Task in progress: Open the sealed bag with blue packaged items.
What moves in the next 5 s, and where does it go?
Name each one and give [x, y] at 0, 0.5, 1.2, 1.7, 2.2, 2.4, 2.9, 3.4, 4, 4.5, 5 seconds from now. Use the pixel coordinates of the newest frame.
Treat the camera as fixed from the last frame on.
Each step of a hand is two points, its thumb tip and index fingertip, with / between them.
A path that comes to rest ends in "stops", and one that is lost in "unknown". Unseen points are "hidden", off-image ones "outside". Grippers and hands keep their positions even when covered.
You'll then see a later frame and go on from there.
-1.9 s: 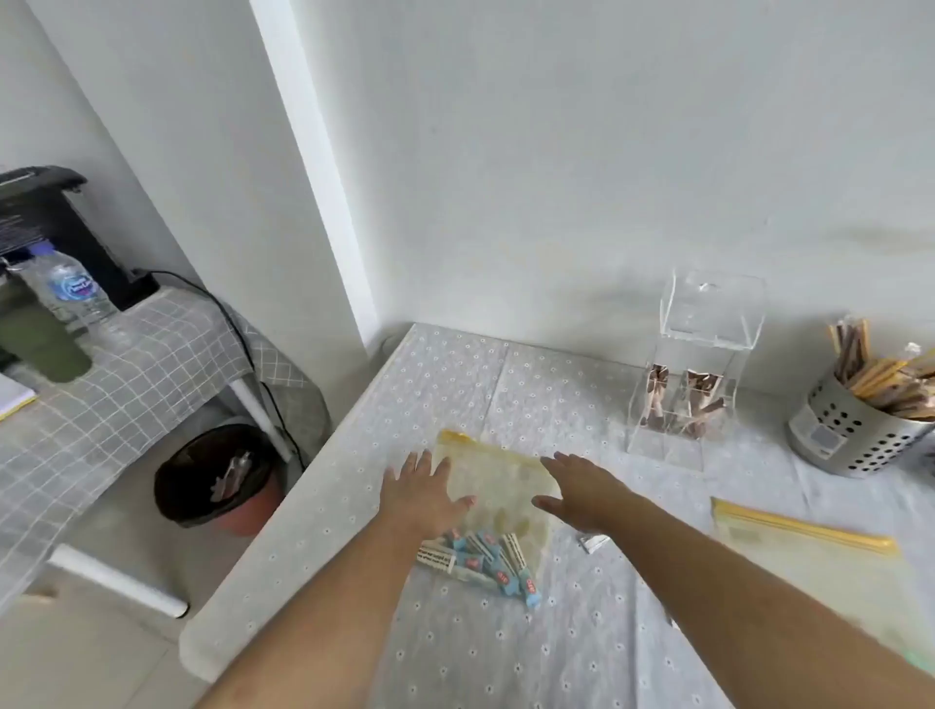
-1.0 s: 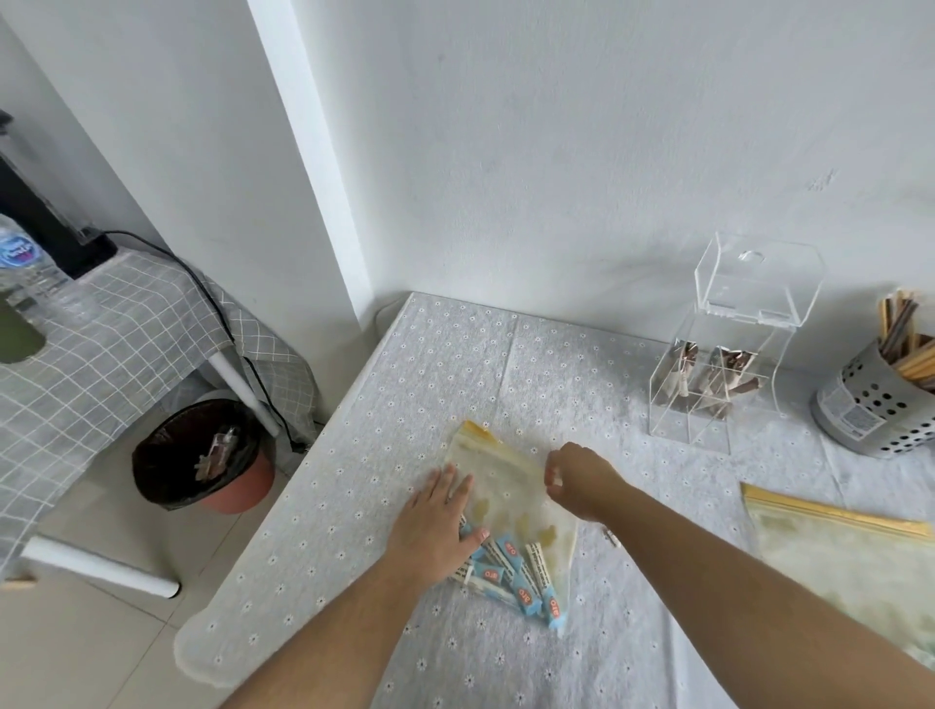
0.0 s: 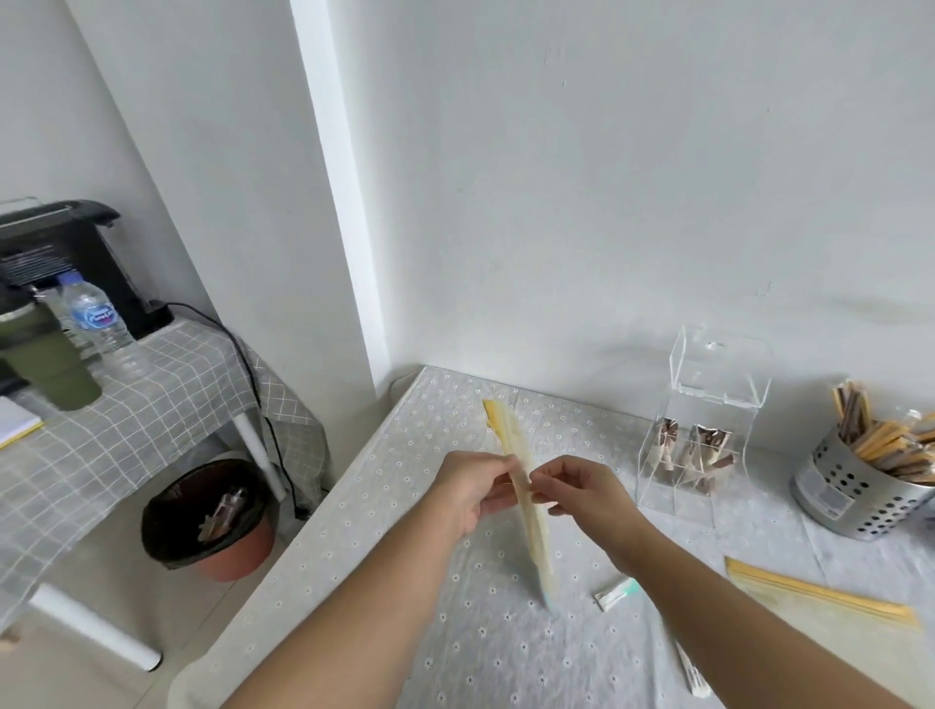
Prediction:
yellow zip bag of blue sachets: [529, 509] [531, 534] [524, 537] [526, 537] [524, 538] [522, 539] [532, 538] [528, 543] [543, 550] [543, 549] [548, 540]
left hand: [517, 465]/[524, 471] [529, 474]/[527, 481] [538, 474]/[534, 478] [542, 478]/[537, 484] [534, 491]/[535, 496] [525, 491]/[535, 502] [528, 491]/[537, 501] [532, 480]/[542, 503] [528, 480]/[528, 496] [538, 474]/[533, 500] [535, 469]/[539, 491]
right hand: [531, 477]/[530, 486] [527, 500]/[531, 496] [535, 492]/[532, 502] [537, 497]/[532, 501] [531, 497]/[529, 506] [532, 497]/[545, 512] [542, 495]/[547, 512] [536, 493]/[545, 518] [541, 489]/[546, 506] [538, 487]/[548, 506] [539, 476]/[544, 494]

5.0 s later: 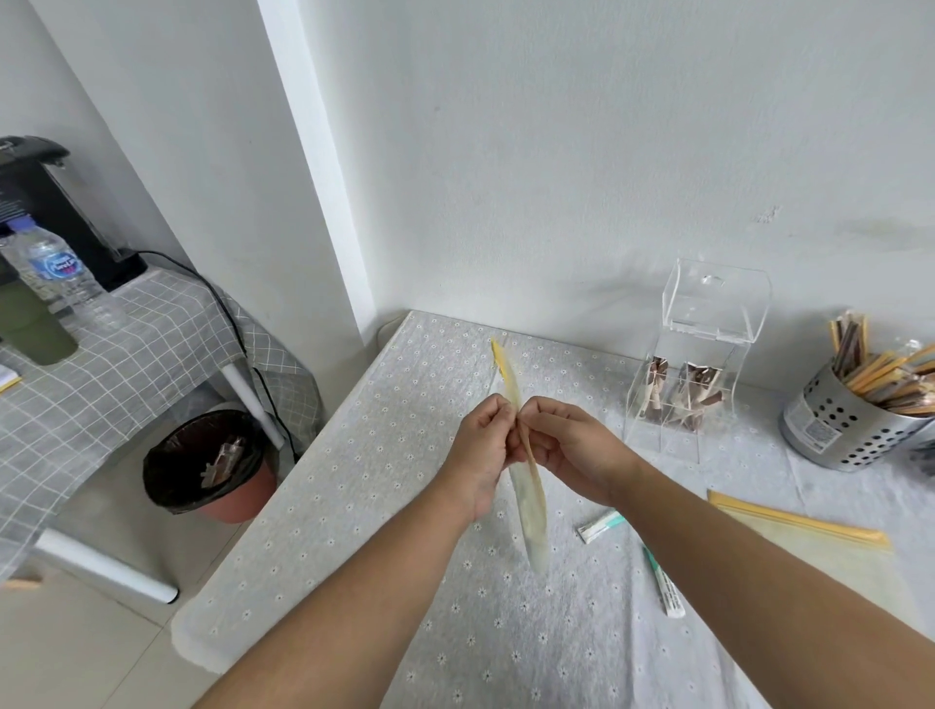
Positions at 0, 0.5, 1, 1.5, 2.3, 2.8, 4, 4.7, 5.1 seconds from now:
yellow zip bag of blue sachets: [527, 479] [511, 469] [521, 483] [520, 484] [517, 486] [523, 484] [527, 494] [525, 487] [543, 493]
left hand: [515, 410]/[517, 431] [529, 428]/[522, 435] [525, 443]/[523, 448] [521, 435]/[519, 441] [519, 435]/[524, 449] [523, 419]/[527, 433] [516, 437]/[530, 449] [518, 428]/[525, 441] [534, 430]/[532, 448]
right hand: [518, 417]/[522, 434] [528, 415]/[528, 435] [524, 424]/[526, 445] [521, 428]/[519, 446] [528, 438]/[536, 449] [524, 433]/[527, 443] [516, 446]/[524, 458] [522, 411]/[523, 420] [525, 416]/[528, 423]

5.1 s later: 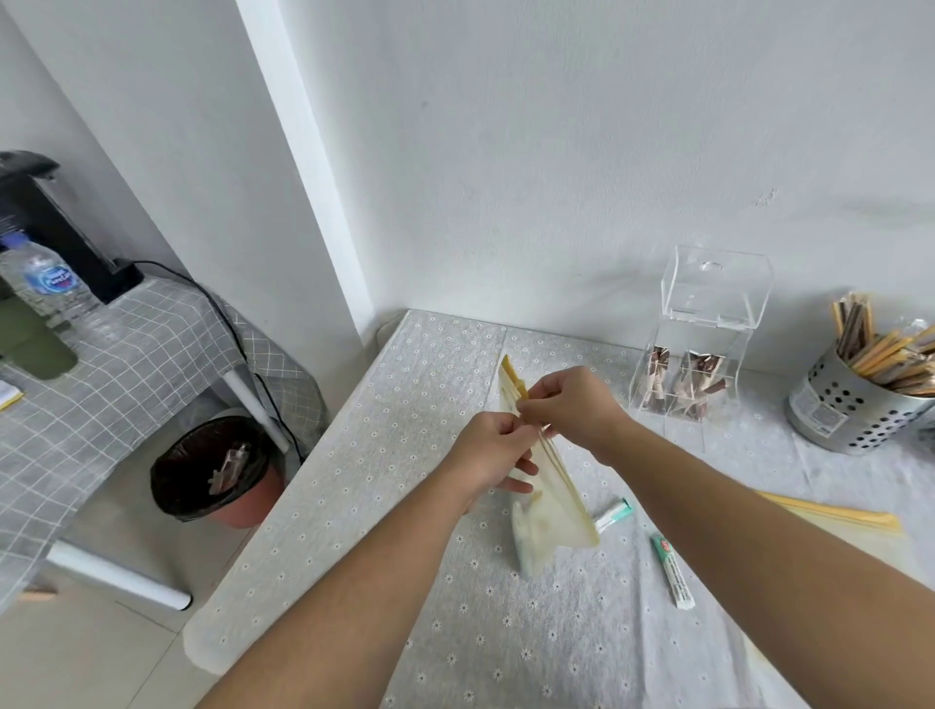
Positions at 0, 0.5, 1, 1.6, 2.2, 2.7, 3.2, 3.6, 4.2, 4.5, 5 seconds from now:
yellow zip bag of blue sachets: [546, 490] [543, 488] [546, 490] [548, 495] [547, 490] [542, 484] [547, 479] [546, 459] [527, 438] [527, 438] [520, 414]
left hand: [535, 426]/[533, 444] [506, 389]/[503, 391] [511, 384]/[514, 389] [525, 405]/[515, 399] [516, 397]/[520, 411] [515, 387]/[518, 408] [509, 388]/[506, 410] [519, 384]/[489, 401] [490, 393]/[481, 413] [520, 429]/[502, 432] [453, 366]/[459, 368]
right hand: [525, 412]/[528, 419] [516, 417]/[520, 425] [523, 399]/[520, 408] [523, 399]/[519, 404] [526, 400]/[531, 411] [521, 392]/[525, 404] [517, 409]/[538, 434] [547, 392]/[563, 422] [553, 408]/[585, 437] [541, 432]/[553, 452] [570, 431]/[592, 459]

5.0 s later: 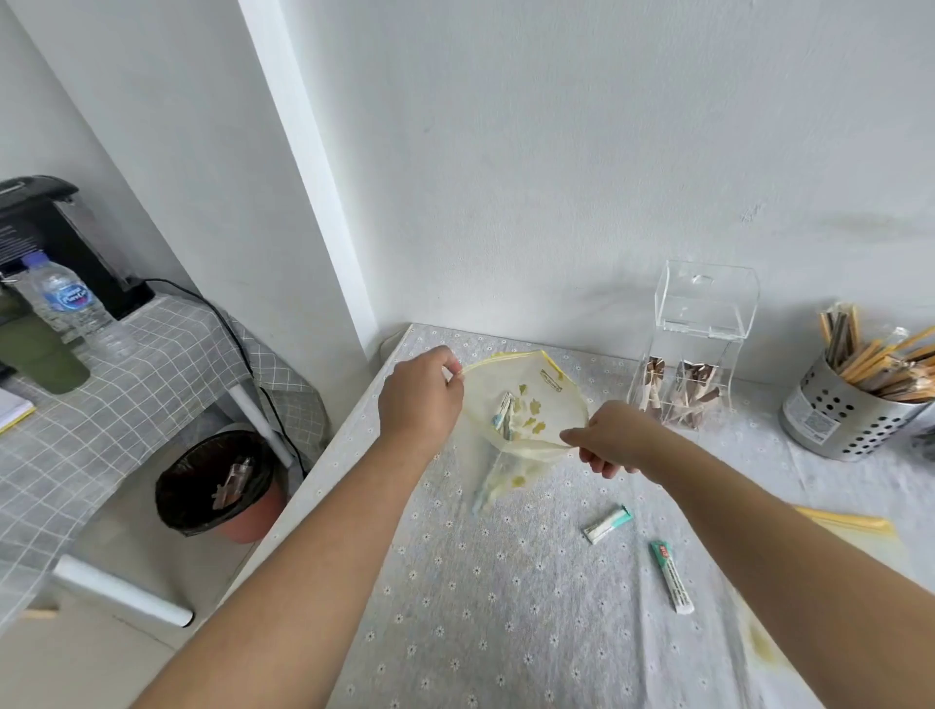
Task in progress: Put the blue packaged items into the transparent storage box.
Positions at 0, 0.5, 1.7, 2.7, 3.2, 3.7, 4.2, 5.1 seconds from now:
yellow zip bag of blue sachets: [519, 421] [487, 461] [466, 451] [536, 417] [556, 421] [531, 441] [527, 444] [548, 429]
first bunch of blue sachets: hidden hidden [492, 466] [670, 362] [656, 406] stops
second bunch of blue sachets: hidden hidden hidden hidden hidden hidden [511, 468] [701, 357]
left hand: [454, 375]/[460, 377] [481, 417]/[482, 417] [469, 395]/[474, 396] [511, 371]/[514, 371] [528, 376]/[532, 376] [512, 405]/[514, 404] [514, 407]/[516, 406] [524, 375]/[527, 377]
right hand: [567, 437]/[589, 464] [501, 455]/[489, 452] [508, 444]/[502, 454] [702, 350]/[692, 351] [662, 360]/[658, 350] [529, 457]/[504, 444] [520, 472]/[504, 468] [700, 346]/[712, 363]

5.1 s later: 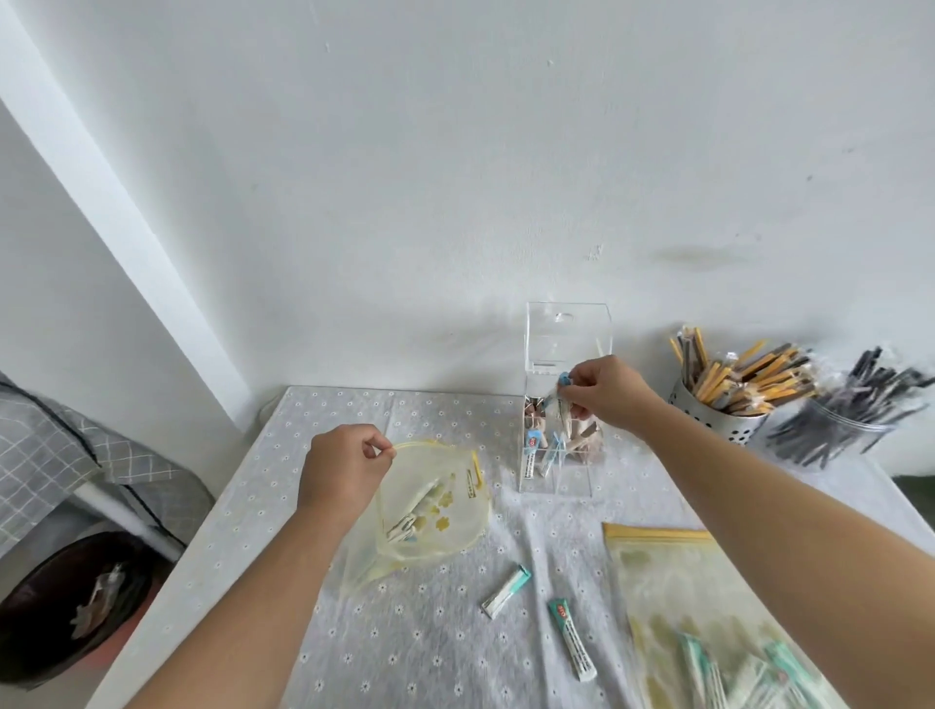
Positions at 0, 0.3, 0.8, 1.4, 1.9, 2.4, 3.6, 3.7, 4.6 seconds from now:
yellow zip bag of blue sachets: [421, 509] [424, 508] [426, 507] [425, 514] [399, 536] [399, 541] [433, 513] [432, 513] [412, 536]
second bunch of blue sachets: [565, 405] [553, 420] [542, 419] [532, 440] [521, 461] [521, 461] hidden hidden hidden
third bunch of blue sachets: hidden hidden hidden hidden [417, 552] [400, 552] [541, 456] stops
left hand: [389, 451]/[392, 453] [395, 450]/[396, 451] [398, 450]/[399, 451] [398, 456]/[398, 460] [388, 486]/[387, 490] [380, 487]/[379, 489] [403, 465]/[402, 467] [403, 464]/[402, 466] [397, 477]/[399, 483]
right hand: [565, 391]/[580, 406] [548, 409]/[564, 416] [546, 399]/[545, 394] [447, 468]/[445, 465] [415, 563]/[405, 540] [397, 544]/[394, 538] [556, 412]/[543, 411] [548, 411]/[538, 413] [429, 516]/[417, 514]

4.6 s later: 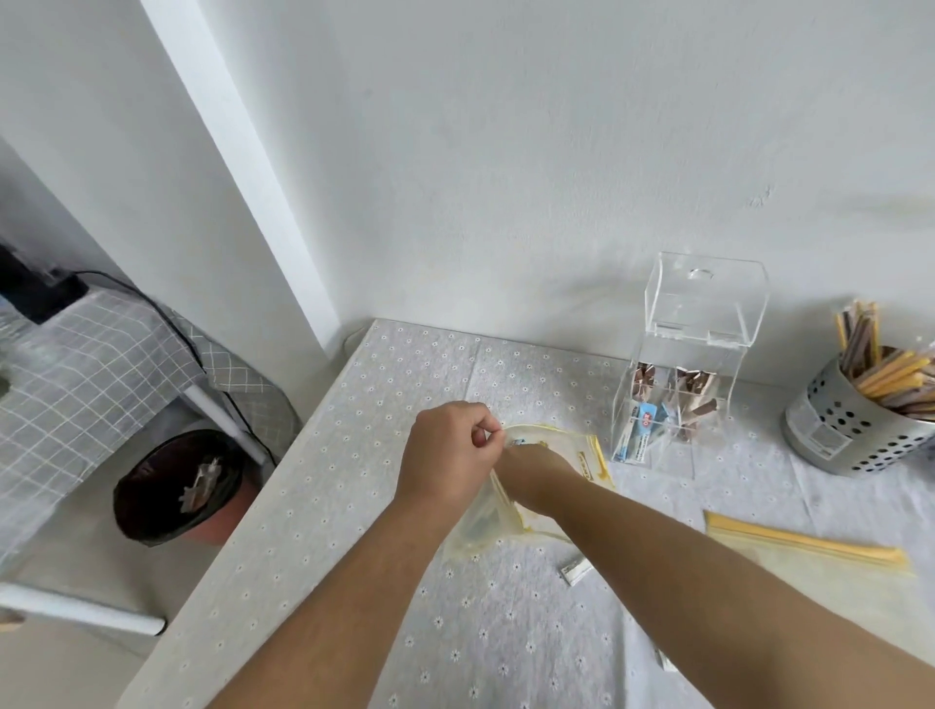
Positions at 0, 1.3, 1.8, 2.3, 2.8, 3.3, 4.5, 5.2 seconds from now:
yellow zip bag of blue sachets: [511, 494] [520, 488] [532, 482] [541, 480] [543, 483] [541, 481] [531, 459] [485, 494]
blue and white sachet: hidden [541, 475] [671, 365] [658, 403] [648, 414] [652, 422] hidden hidden
left hand: [499, 430]/[501, 436] [493, 421]/[496, 425] [491, 425]/[496, 430] [501, 424]/[506, 429] [509, 429]/[513, 433] [509, 428]/[511, 434] [503, 397]/[507, 407] [427, 452]/[415, 444]
right hand: [515, 471]/[501, 466] [559, 443]/[546, 443] [697, 359]/[692, 358] [671, 381]/[655, 384] [656, 391]/[638, 392] [665, 394]/[651, 394] [648, 411]/[626, 376] [531, 450]/[524, 456]

